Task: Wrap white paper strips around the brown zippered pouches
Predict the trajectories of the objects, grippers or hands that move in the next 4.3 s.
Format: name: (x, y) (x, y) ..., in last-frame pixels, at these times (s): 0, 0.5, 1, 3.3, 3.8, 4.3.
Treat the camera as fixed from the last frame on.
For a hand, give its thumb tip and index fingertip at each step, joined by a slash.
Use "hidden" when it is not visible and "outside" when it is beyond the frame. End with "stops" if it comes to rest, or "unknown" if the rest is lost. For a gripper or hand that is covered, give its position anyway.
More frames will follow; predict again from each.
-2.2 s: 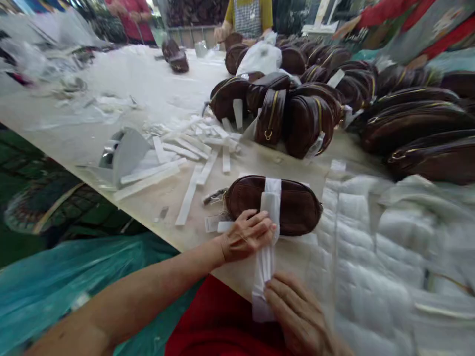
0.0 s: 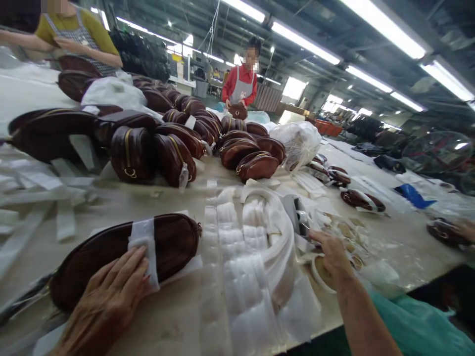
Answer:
brown zippered pouch: (126, 259) (128, 258) (142, 256) hidden (332, 162) (332, 162)
right hand: (309, 227)/(307, 234) (323, 270)/(321, 273) unknown

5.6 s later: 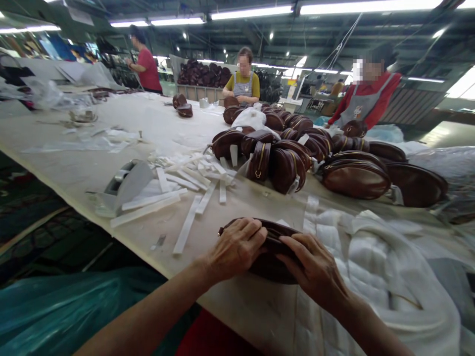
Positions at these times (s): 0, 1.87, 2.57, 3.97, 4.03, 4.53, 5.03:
brown zippered pouch: (269, 252) (223, 226) (276, 256) (278, 254) (275, 254) (278, 254) (281, 258)
narrow white padding strip: (187, 223) (136, 194) (258, 215) (297, 242) (297, 244) (294, 244) (288, 244)
white paper wrapping strip: hidden hidden hidden hidden (341, 240) (331, 228) (287, 215)
left hand: (269, 247)/(268, 237) (267, 240)/(272, 235) (271, 248)/(273, 241) (279, 246)/(277, 229) (277, 246)/(275, 231) (277, 248)/(275, 231) (278, 252)/(271, 232)
right hand: (282, 255)/(278, 242) (163, 201)/(158, 187) (275, 225)/(270, 225) (319, 244)/(307, 238) (326, 239)/(315, 237) (306, 239)/(310, 241) (284, 226)/(275, 223)

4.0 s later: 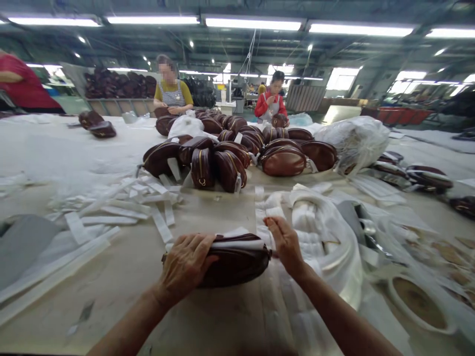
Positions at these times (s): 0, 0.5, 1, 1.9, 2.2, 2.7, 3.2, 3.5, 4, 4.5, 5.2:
brown zippered pouch: (221, 261) (224, 260) (222, 265) (220, 263) (218, 251) (216, 241) (220, 258) (220, 261) (219, 253) (223, 257) (226, 252)
narrow white padding strip: (232, 244) (229, 245) (225, 249) (231, 235) (222, 199) (223, 186) (232, 204) (233, 232) (222, 211) (207, 221) (228, 225)
white paper wrapping strip: (276, 220) (274, 210) (226, 216) (197, 232) (185, 205) (190, 199) (189, 202) (202, 230) (190, 234) (201, 230) (207, 270)
left hand: (219, 253)/(217, 237) (218, 256)/(216, 238) (217, 261)/(212, 241) (214, 244)/(212, 235) (205, 214)/(208, 216) (200, 205)/(200, 208) (200, 219)/(202, 216) (229, 239)/(217, 249) (214, 240)/(213, 244) (215, 247)/(226, 245) (225, 237)/(219, 223)
right hand: (265, 224)/(259, 225) (259, 228)/(262, 228) (225, 229)/(218, 228) (221, 227)/(222, 233) unknown

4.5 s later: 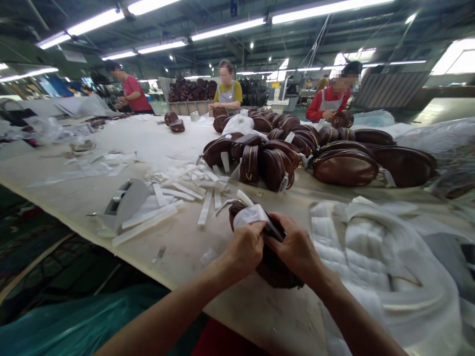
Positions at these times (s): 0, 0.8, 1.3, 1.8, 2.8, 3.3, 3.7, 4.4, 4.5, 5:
brown zippered pouch: (267, 247) (270, 244) (267, 242) (271, 244) (341, 317) (278, 264) (260, 264) (260, 254) stops
narrow white padding strip: (256, 211) (272, 219) (276, 224) (282, 231) (357, 299) (286, 205) (276, 228) (274, 225) (272, 226) (256, 224)
white paper wrapping strip: (250, 217) (250, 254) (288, 260) (359, 256) (282, 305) (263, 301) (254, 286) (249, 265) (255, 266) (258, 269)
left hand: (261, 236)/(271, 237) (269, 230)/(265, 216) (269, 231)/(268, 212) (271, 237)/(267, 221) (276, 257)/(289, 245) (269, 220)/(263, 224) (272, 236)/(258, 236) (267, 232)/(254, 234) (266, 232)/(255, 235) (263, 222)/(260, 228)
right hand: (268, 236)/(265, 216) (268, 226)/(265, 220) (337, 216)/(337, 224) (364, 251)/(356, 238) unknown

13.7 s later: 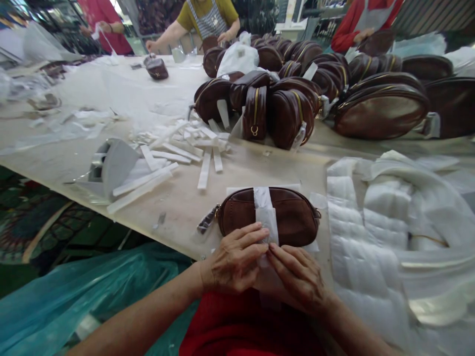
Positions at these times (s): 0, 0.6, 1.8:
left hand: (263, 265)/(269, 250) (264, 253)/(267, 251) (258, 256)/(265, 253)
right hand: (280, 272)/(267, 257) (297, 289)/(279, 273) (280, 226)/(266, 231)

